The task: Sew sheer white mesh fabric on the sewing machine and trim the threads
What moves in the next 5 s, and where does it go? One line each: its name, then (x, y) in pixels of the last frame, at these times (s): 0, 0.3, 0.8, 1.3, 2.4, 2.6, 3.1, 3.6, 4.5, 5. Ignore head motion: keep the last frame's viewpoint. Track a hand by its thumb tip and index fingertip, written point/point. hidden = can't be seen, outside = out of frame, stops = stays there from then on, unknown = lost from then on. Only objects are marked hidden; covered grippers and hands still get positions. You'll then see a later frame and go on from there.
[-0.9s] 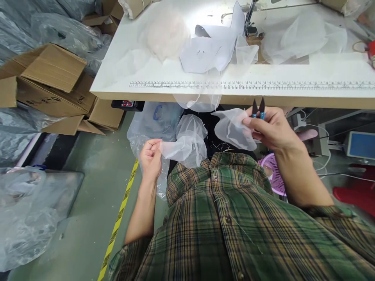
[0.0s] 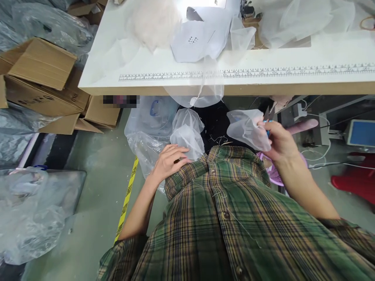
blue-handled thread snips: (268, 121) (276, 137) (232, 128) (217, 119) (194, 124) (196, 124) (201, 121) (198, 123) (203, 130) (218, 121)
sheer white mesh piece: (249, 129) (249, 147) (225, 145) stops
sheer white mesh piece: (189, 146) (188, 142) (189, 143) (189, 142) (181, 144) (182, 143) (182, 143) (184, 145) (186, 145) (171, 158)
left hand: (189, 160)/(186, 160) (173, 140)/(170, 141) (189, 142)/(185, 129) (183, 132)/(181, 135) (180, 134)/(179, 136) (186, 135)/(179, 138) (185, 134)/(179, 139) (185, 134)/(181, 139) (189, 135)/(184, 139) (170, 154)/(168, 157)
right hand: (259, 127)/(262, 134) (261, 141)/(261, 152) (220, 132)/(220, 138) (203, 122)/(202, 129) (180, 136)/(187, 135) (183, 129)/(191, 136) (188, 128)/(192, 129) (193, 127)/(194, 129) (190, 137)/(192, 137) (207, 122)/(214, 132)

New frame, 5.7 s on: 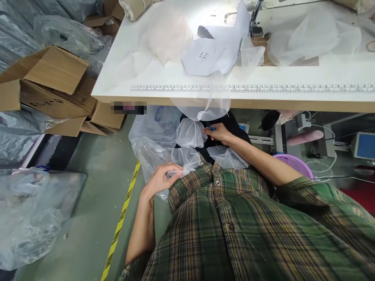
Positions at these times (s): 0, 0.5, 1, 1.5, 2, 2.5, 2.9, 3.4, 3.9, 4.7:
blue-handled thread snips: (221, 127) (218, 124) (198, 135) (269, 139) (258, 139) (247, 144) (207, 125) (213, 134) (208, 137) (219, 132)
sheer white mesh piece: (227, 157) (227, 157) (227, 157) (227, 157) (227, 157) (227, 151) (185, 133) (192, 132) stops
left hand: (183, 174)/(184, 176) (176, 164)/(176, 167) (193, 158)/(194, 160) (193, 149)/(191, 151) (187, 146)/(185, 147) (187, 152)/(186, 154) (188, 152)/(186, 157) (182, 148)/(182, 155) (178, 153)/(177, 152) (182, 154)/(183, 129)

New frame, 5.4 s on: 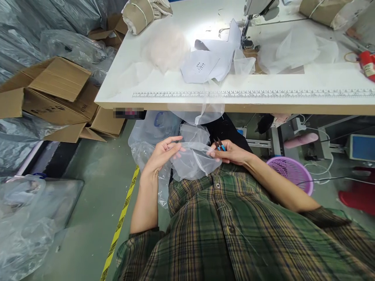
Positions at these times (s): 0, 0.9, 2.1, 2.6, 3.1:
blue-handled thread snips: (220, 145) (226, 134) (192, 146) (218, 157) (258, 137)
sheer white mesh piece: (195, 160) (195, 145) (170, 161) (191, 165) (231, 153)
left hand: (183, 145)/(183, 138) (188, 141)/(186, 141) (156, 147)/(165, 153) (184, 172)/(185, 149) (188, 131)/(183, 134)
right hand: (211, 157)/(209, 157) (216, 138)/(215, 140) (183, 154)/(179, 157) (214, 174)/(212, 170) (253, 146)/(254, 148)

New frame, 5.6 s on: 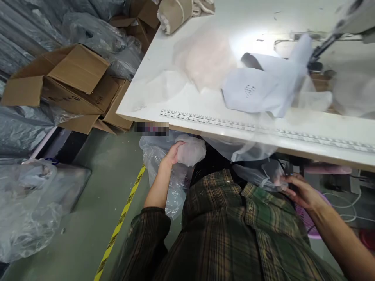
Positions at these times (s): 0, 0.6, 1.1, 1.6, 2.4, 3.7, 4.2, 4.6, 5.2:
blue-handled thread snips: (285, 180) (304, 173) (238, 173) (238, 166) (234, 151) (236, 159) (238, 177) (237, 159) (243, 173)
sheer white mesh piece: (259, 174) (275, 186) (281, 184) stops
bunch of white mesh pieces: hidden (230, 181) (217, 175) (221, 174) (224, 176) (223, 183) (224, 183) (222, 180) (228, 191)
right hand: (279, 182)/(285, 185) (284, 174)/(280, 168) (229, 178)/(230, 172) (227, 170)/(227, 164) (226, 152)/(228, 152) (226, 160)/(230, 166) (227, 173)/(223, 174) (226, 160)/(224, 161) (230, 173)/(226, 180)

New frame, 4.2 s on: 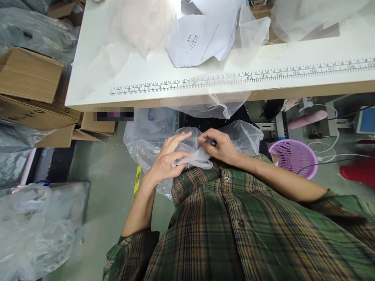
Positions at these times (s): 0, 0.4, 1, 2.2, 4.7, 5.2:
blue-handled thread snips: (210, 142) (211, 127) (215, 137) (266, 127) hidden hidden
left hand: (187, 159)/(191, 160) (186, 159)/(192, 159) (190, 169)/(195, 163) (193, 126)/(190, 117) unknown
right hand: (199, 141)/(197, 143) (201, 131)/(200, 133) (201, 140)/(201, 148) (253, 126)/(254, 128) unknown

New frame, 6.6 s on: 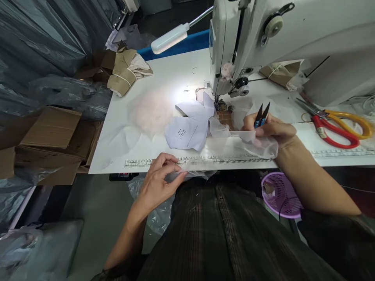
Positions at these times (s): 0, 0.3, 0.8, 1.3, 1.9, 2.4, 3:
blue-handled thread snips: (260, 119) (255, 119) (256, 142) (196, 166) (189, 169) (194, 174) (204, 192)
sheer white mesh piece: (246, 144) (234, 143) (230, 141) stops
sheer white mesh piece with seam: (196, 166) (180, 176) (186, 176) (176, 181) (177, 184) (179, 184) (180, 205)
left hand: (185, 173)/(183, 175) (180, 172)/(169, 173) (196, 169)/(190, 158) (189, 172)/(188, 170) (188, 174)/(185, 176) (188, 179)/(186, 181) (175, 199)/(184, 199)
right hand: (252, 136)/(254, 138) (234, 129)/(234, 134) (236, 143)/(227, 136) (194, 160)/(203, 177) (189, 168)/(199, 178) (191, 173)/(197, 180) (190, 200)/(196, 198)

